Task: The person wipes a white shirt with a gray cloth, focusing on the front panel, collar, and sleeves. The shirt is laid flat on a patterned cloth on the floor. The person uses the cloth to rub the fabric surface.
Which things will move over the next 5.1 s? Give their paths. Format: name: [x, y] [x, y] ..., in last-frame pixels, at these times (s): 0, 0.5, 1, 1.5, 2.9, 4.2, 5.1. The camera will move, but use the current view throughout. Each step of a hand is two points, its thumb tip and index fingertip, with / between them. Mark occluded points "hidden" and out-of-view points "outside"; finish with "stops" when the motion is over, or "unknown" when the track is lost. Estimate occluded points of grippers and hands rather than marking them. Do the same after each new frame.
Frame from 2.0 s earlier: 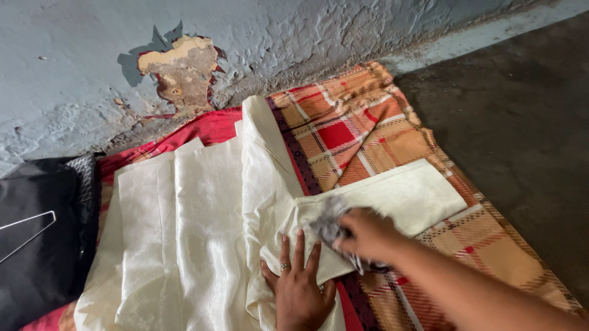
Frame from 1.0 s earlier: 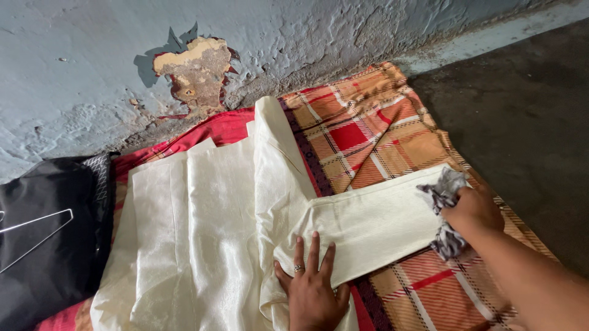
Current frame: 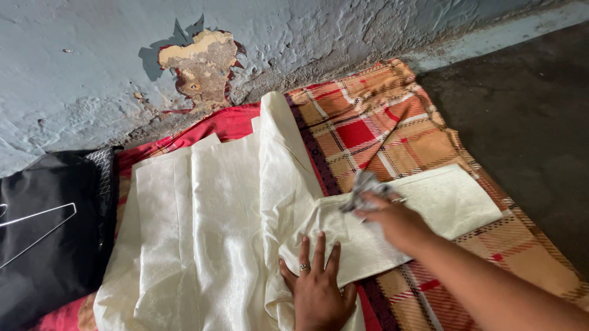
gray cloth: [367, 193] [467, 192] [461, 224] [474, 218] [419, 214] [429, 208] [402, 218]
right hand: [387, 222]/[360, 215] [465, 178]/[441, 157] [454, 208]/[429, 193] [467, 225]/[464, 215] [436, 224]/[409, 210] [431, 218]/[427, 201] [419, 253]/[403, 220]

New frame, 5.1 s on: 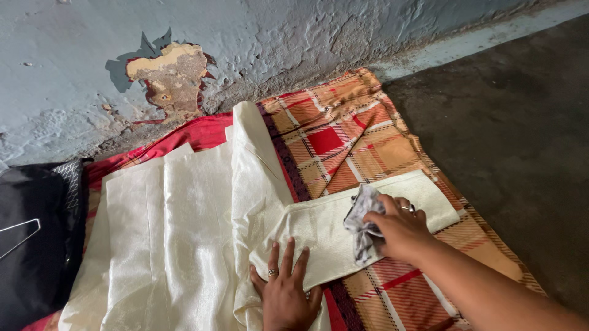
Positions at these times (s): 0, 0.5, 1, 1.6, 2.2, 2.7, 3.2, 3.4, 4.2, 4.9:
gray cloth: [365, 221] [376, 210] [385, 205] [380, 212] [370, 212] [404, 199] [427, 217] [376, 223] [338, 230] [363, 196]
right hand: [382, 254]/[367, 222] [395, 209]/[402, 202] [403, 215]/[397, 213] [394, 220]/[396, 189] [377, 249]/[355, 230] [402, 218]/[400, 206] [426, 218]/[430, 219] [386, 231]/[369, 219] [358, 275]/[331, 262] [379, 234]/[353, 214]

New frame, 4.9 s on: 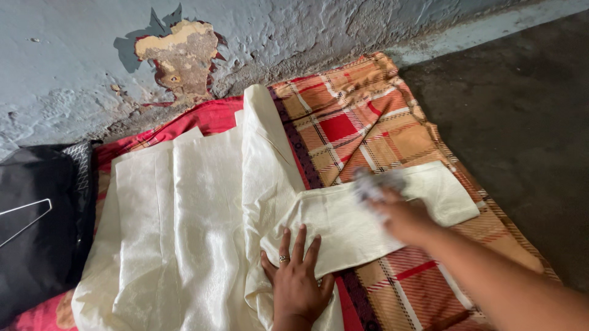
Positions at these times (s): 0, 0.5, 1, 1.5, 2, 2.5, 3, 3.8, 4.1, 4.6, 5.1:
gray cloth: [377, 187] [341, 207] [385, 178] [436, 177] [393, 234] [393, 220] [429, 203] [372, 222] [424, 190] [348, 225] [381, 179]
right hand: [393, 226]/[367, 205] [347, 250]/[334, 216] [383, 209]/[376, 186] [426, 188]/[431, 180] [412, 242]/[403, 232] [403, 235]/[394, 217] [436, 218]/[442, 205] [373, 257]/[355, 231] [407, 224]/[393, 200] [340, 271]/[315, 244] [377, 199]/[361, 189]

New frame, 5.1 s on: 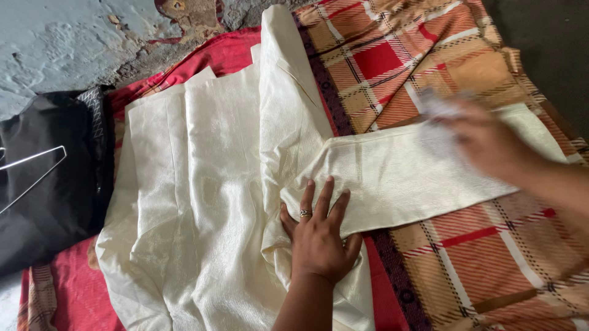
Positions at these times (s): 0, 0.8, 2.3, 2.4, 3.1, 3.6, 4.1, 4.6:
gray cloth: [442, 124] [402, 169] [459, 159] [507, 138] [511, 110] [428, 164] [552, 124] outside
left hand: [359, 237]/[347, 190] [356, 237]/[345, 191] [361, 240]/[350, 191] [360, 238]/[349, 190] [364, 241]/[351, 193] [363, 239]/[350, 191] [372, 243]/[359, 193] [412, 222]/[404, 187]
right hand: [432, 150]/[412, 137] [404, 199]/[380, 182] [451, 186]/[428, 166] [512, 158]/[481, 135] [474, 136]/[459, 116] [414, 192]/[385, 170] [546, 130]/[537, 102] [566, 122]/[546, 100]

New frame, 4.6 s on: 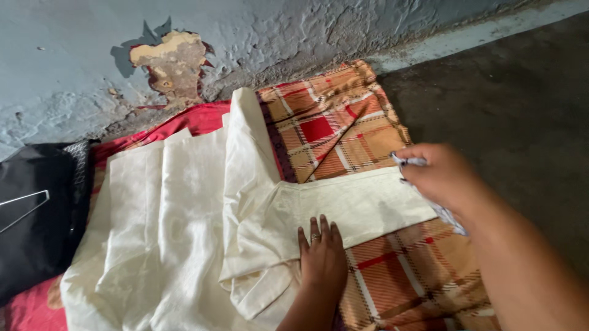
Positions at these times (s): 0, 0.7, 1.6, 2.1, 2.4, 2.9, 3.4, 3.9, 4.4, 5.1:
gray cloth: [423, 187] [418, 165] [373, 230] [356, 217] [357, 215] [365, 227] [305, 238] [312, 211] [354, 198] [320, 204]
white satin shirt: [212, 216] [232, 207] [223, 208] [223, 208] [223, 205] [223, 216] [232, 208] [224, 205] stops
left hand: [336, 251]/[330, 223] [451, 291]/[443, 246] [332, 224]/[310, 208] [335, 219]/[331, 202] [359, 230]/[364, 205] [359, 245]/[356, 230] [309, 260]/[308, 238] [324, 237]/[315, 206] [352, 213]/[349, 193] [325, 232]/[336, 199]
right hand: [403, 173]/[396, 161] [412, 174]/[403, 160] [386, 211]/[371, 198] [401, 237]/[392, 216] [402, 253]/[402, 237] [400, 251]/[401, 247] [405, 248]/[403, 248] stops

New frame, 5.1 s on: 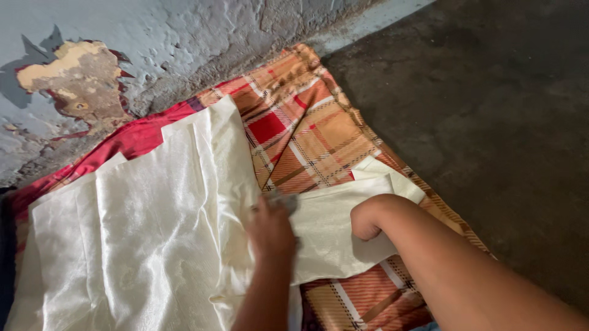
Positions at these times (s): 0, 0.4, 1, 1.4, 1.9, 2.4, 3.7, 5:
gray cloth: [281, 207] [348, 224] [328, 242] [241, 268] [279, 240] [338, 218] [345, 198] [318, 232]
left hand: [290, 235]/[296, 199] [344, 250]/[341, 224] [317, 263]/[324, 229] [230, 292]/[236, 253] [275, 263]/[276, 234] [320, 236]/[327, 208] [345, 231]/[344, 197] [303, 250]/[301, 220]
right hand: [371, 233]/[370, 232] [369, 242]/[373, 232] [364, 242]/[370, 229] [364, 241]/[369, 229] [361, 240]/[368, 228] [360, 243]/[366, 231] [361, 239]/[368, 232] [359, 236]/[365, 226]

